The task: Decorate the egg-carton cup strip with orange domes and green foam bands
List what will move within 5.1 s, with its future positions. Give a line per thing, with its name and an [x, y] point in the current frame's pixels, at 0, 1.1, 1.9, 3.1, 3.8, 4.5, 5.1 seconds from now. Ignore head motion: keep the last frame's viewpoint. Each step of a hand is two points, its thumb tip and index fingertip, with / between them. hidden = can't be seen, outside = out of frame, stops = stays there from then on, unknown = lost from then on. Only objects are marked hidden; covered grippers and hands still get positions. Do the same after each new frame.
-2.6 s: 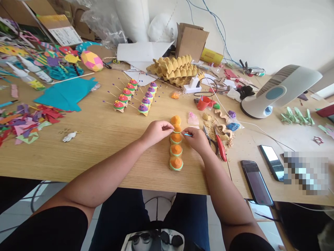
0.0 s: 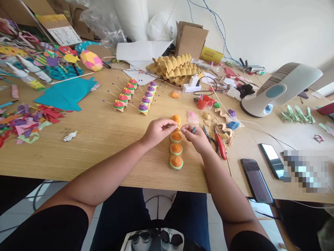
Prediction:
thin blue craft tool: [194, 130] [200, 127] [198, 127] [194, 131] [191, 132] [189, 133] [187, 131]
left hand: [177, 127]/[177, 125] [175, 124]/[176, 121] [176, 125]/[175, 124] [172, 128]/[173, 127] [171, 130]/[175, 130] [170, 131]/[175, 131] [171, 131]/[172, 129]
right hand: [180, 129]/[180, 131] [184, 128]/[182, 124] [184, 126]/[184, 124] [183, 131]/[182, 129] [185, 133]/[179, 131] [184, 133]/[179, 132] [183, 132]/[182, 130]

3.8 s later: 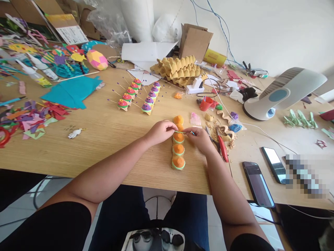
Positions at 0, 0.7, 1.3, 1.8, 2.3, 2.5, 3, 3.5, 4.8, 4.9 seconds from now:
thin blue craft tool: [193, 133] [191, 134] [190, 132] [189, 131] [189, 130] [189, 130] [192, 129] [196, 130] [195, 127] [198, 127]
left hand: [173, 130]/[178, 131] [173, 131]/[177, 132] [173, 132]/[174, 130] [172, 131]/[174, 130] [173, 130]/[173, 129] [173, 130]/[172, 129] [170, 128]/[172, 127] [168, 129]/[173, 127] [173, 126]/[171, 122] [174, 125]/[173, 121]
right hand: [187, 134]/[182, 132] [187, 135]/[181, 133] [185, 133]/[184, 131] [185, 132]/[184, 130] [185, 131]/[184, 130] [185, 130]/[185, 130] [188, 129]/[187, 127] [191, 130]/[187, 128] [186, 129]/[192, 128] [187, 129]/[193, 128]

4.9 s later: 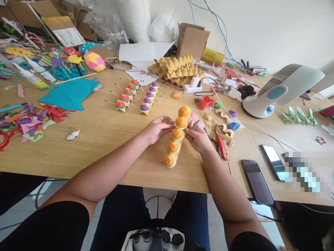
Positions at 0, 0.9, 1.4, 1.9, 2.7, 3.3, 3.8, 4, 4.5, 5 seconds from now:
egg-carton strip with orange domes: [177, 137] [175, 138] [175, 138] [175, 137] [169, 132] [168, 134] stops
thin green foam band: [180, 128] [179, 128] [179, 129] [179, 128] [175, 123] [176, 126] [177, 127] stops
thin blue craft tool: [196, 125] [198, 129] [200, 129] [201, 127] [192, 127] [185, 127] stops
left hand: [172, 125]/[171, 121] [174, 128]/[179, 124] [174, 128]/[179, 126] [174, 127]/[179, 124] [170, 122]/[173, 120] [171, 123]/[173, 124] [172, 125]/[175, 124] stops
right hand: [185, 129]/[191, 127] [185, 129]/[183, 128] [186, 127]/[184, 128] [190, 124]/[189, 128] [188, 122]/[183, 131] [183, 125]/[185, 129] [182, 126]/[184, 130] [182, 126]/[185, 130] [184, 125]/[187, 131] [184, 125]/[187, 131]

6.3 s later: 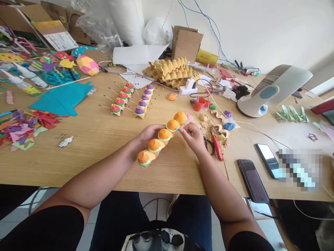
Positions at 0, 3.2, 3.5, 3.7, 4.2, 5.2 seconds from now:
thin blue craft tool: [180, 129] hidden hidden [180, 121] [175, 128] [176, 127]
left hand: [167, 127]/[169, 130] [167, 127]/[168, 128] [167, 126]/[169, 128] [166, 124]/[169, 124] stops

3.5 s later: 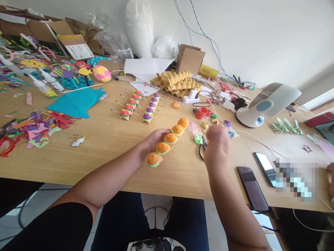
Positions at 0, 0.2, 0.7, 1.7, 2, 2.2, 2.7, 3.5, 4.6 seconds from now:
thin green foam band: [176, 135] [176, 133] stops
thin blue craft tool: hidden [186, 128] [180, 134] [180, 133] [180, 133] [180, 133] [181, 134] [191, 124] [186, 133]
right hand: [212, 129]/[202, 133] [187, 126]/[187, 134] [181, 133]/[182, 134] [181, 132]/[182, 135] [181, 132]/[183, 134] [182, 132]/[184, 134] [181, 132]/[183, 133] [193, 128]/[190, 124] [182, 131]/[181, 133]

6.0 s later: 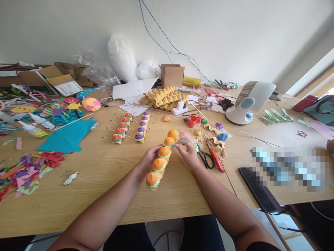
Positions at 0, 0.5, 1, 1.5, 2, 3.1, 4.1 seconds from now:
thin blue craft tool: [181, 144] [180, 146] [180, 147] [180, 145] [182, 145] [181, 151] [180, 150]

